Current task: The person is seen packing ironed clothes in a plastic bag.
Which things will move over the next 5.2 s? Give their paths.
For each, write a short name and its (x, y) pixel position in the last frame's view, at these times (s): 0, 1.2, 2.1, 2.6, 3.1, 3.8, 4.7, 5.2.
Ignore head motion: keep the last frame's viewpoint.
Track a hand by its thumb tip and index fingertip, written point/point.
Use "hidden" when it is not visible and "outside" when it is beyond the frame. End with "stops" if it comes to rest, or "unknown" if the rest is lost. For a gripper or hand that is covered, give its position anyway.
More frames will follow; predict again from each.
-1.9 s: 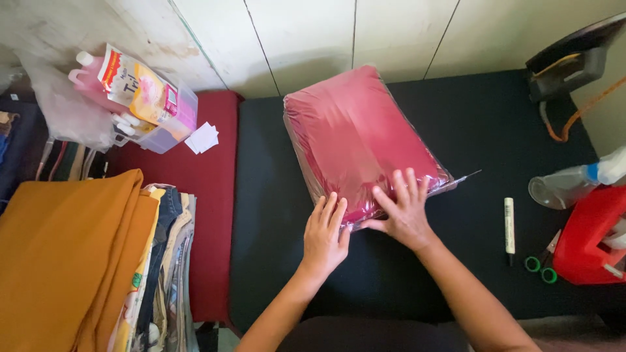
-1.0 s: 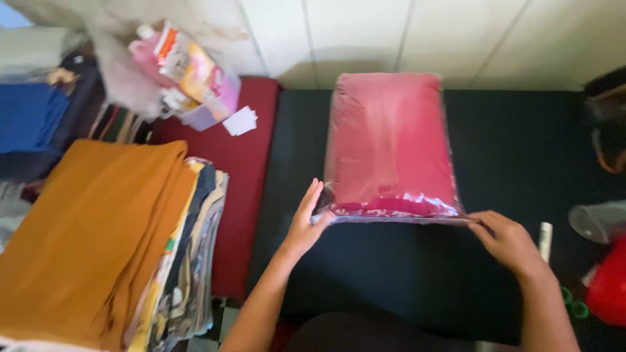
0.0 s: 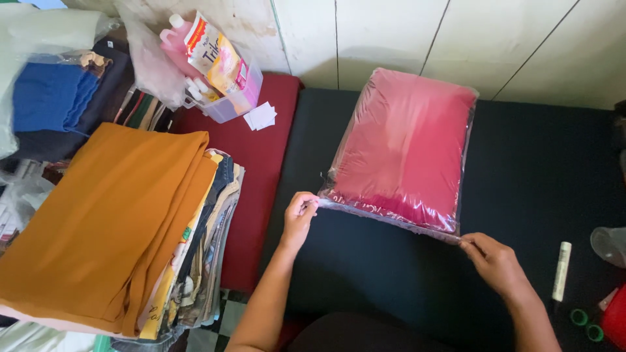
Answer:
clear plastic bag of folded red clothes: (406, 152) (396, 147) (398, 148) (400, 151) (396, 148) (393, 153) (393, 155) (411, 155)
clear plastic ruler: (389, 220) (364, 209) (367, 211) (368, 214) (363, 208) (407, 250) (506, 236) (506, 236)
left hand: (316, 204)/(318, 201) (298, 165)/(300, 165) (296, 173)/(298, 164) (293, 174)/(296, 168) (286, 157)/(289, 153) (286, 152)/(290, 148) (308, 139)/(309, 148) (344, 243)/(342, 230)
right hand: (463, 246)/(461, 241) (421, 253)/(440, 261) (429, 254)/(444, 261) (434, 255)/(436, 255) (415, 253)/(428, 258) (436, 281)/(447, 285) (534, 293)/(554, 286) (440, 221)/(444, 209)

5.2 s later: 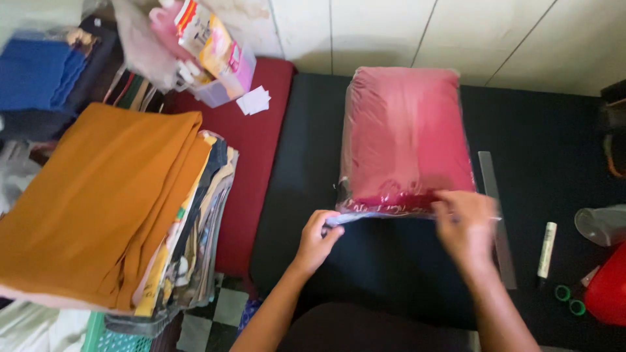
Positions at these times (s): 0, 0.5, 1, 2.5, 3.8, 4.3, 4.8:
left hand: (340, 229)/(338, 217) (345, 228)/(341, 212) (338, 218)/(338, 212) (338, 221)/(333, 211) (346, 220)/(343, 207) (337, 209)/(340, 208) (334, 213)/(335, 207)
right hand: (434, 206)/(438, 195) (353, 226)/(348, 224) (342, 226)/(343, 223) (345, 221)/(340, 218) (384, 209)/(382, 202) (416, 229)/(416, 222) (364, 223)/(360, 211)

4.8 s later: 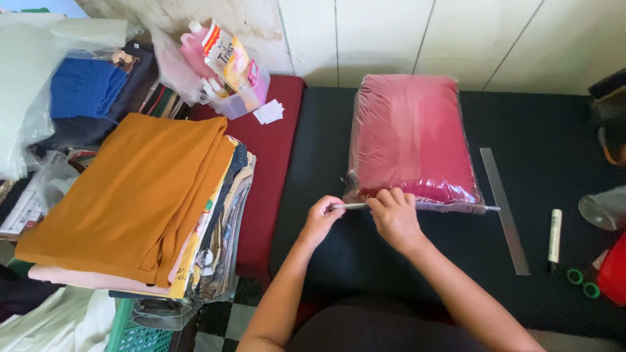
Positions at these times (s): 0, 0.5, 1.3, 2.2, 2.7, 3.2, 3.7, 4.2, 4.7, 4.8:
clear plastic bag of folded red clothes: (413, 142) (406, 140) (401, 141) (409, 142) (405, 147) (407, 143) (404, 144) (403, 140) stops
clear plastic ruler: (505, 211) (505, 211) (505, 211) (505, 211) (507, 213) (564, 166) (376, 168) (367, 166) (373, 160) (371, 159)
right hand: (372, 214)/(367, 202) (353, 208)/(356, 209) (334, 204)/(336, 204) (508, 240)/(524, 228) (511, 239)/(526, 234) (541, 198)/(548, 191) (350, 194)/(347, 188) (348, 198)/(344, 195) (348, 198)/(344, 192) (347, 196)/(346, 189)

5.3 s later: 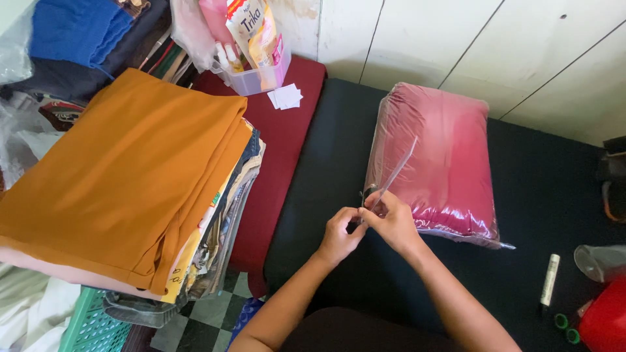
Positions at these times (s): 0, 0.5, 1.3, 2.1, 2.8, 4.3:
clear plastic bag of folded red clothes: (434, 162) (434, 162) (431, 164) (443, 167) (449, 167) (462, 172)
clear plastic ruler: (393, 176) (390, 168) (419, 188) (455, 182) (445, 174) (494, 188)
left hand: (367, 224)/(362, 214) (367, 227)/(365, 215) (366, 223)/(368, 217) (374, 230)/(375, 224) (394, 222)/(401, 205) (449, 238)/(446, 227)
right hand: (363, 210)/(368, 203) (361, 208)/(373, 206) (376, 214)/(377, 208) (403, 213)/(412, 215) (402, 212)/(411, 210) outside

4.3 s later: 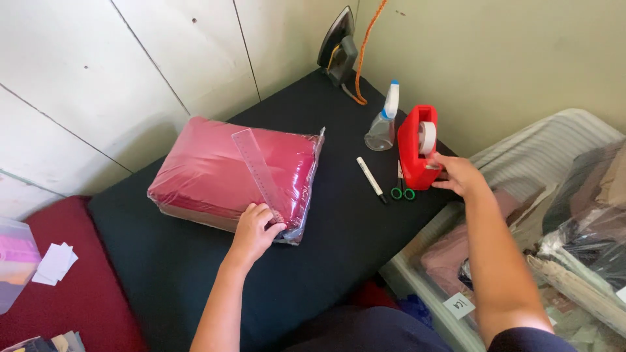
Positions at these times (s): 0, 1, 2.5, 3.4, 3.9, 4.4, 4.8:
clear plastic ruler: (258, 176) (257, 175) (273, 164) (273, 161) (272, 161) (275, 158) (275, 158)
right hand: (436, 155)/(430, 158) (436, 175)/(436, 167) (283, 247)/(284, 241) (297, 244)/(291, 242) (282, 247)/(282, 241) (277, 248)/(278, 246) (278, 243)/(276, 237)

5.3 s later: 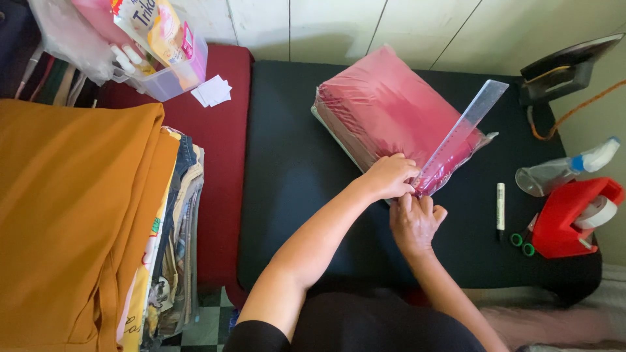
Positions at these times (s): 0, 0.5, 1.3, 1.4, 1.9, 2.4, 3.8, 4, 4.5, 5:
clear plastic bag of folded red clothes: (399, 123) (401, 125) (407, 124) (406, 126) (406, 125) (406, 127) (407, 131) (407, 128) (407, 116) (411, 117)
clear plastic ruler: (459, 134) (455, 138) (446, 138) (444, 141) (442, 140) (442, 143) (445, 141) (449, 142) (452, 122) (458, 120)
left hand: (411, 191)/(409, 182) (412, 190)/(412, 179) (412, 194)/(408, 184) (411, 194)/(408, 186) (413, 193)/(409, 186) (412, 194)/(410, 184) (422, 181)/(432, 170) (429, 182)/(436, 170) (439, 170)/(443, 163) (443, 170)/(446, 164)
right hand: (395, 199)/(403, 197) (397, 197)/(409, 199) (401, 208)/(438, 180) (401, 206)/(443, 179) (391, 200)/(440, 180) (390, 210)/(439, 183) (396, 219)/(445, 194) (407, 213)/(455, 189) (583, 244)/(594, 241) (588, 251)/(578, 250)

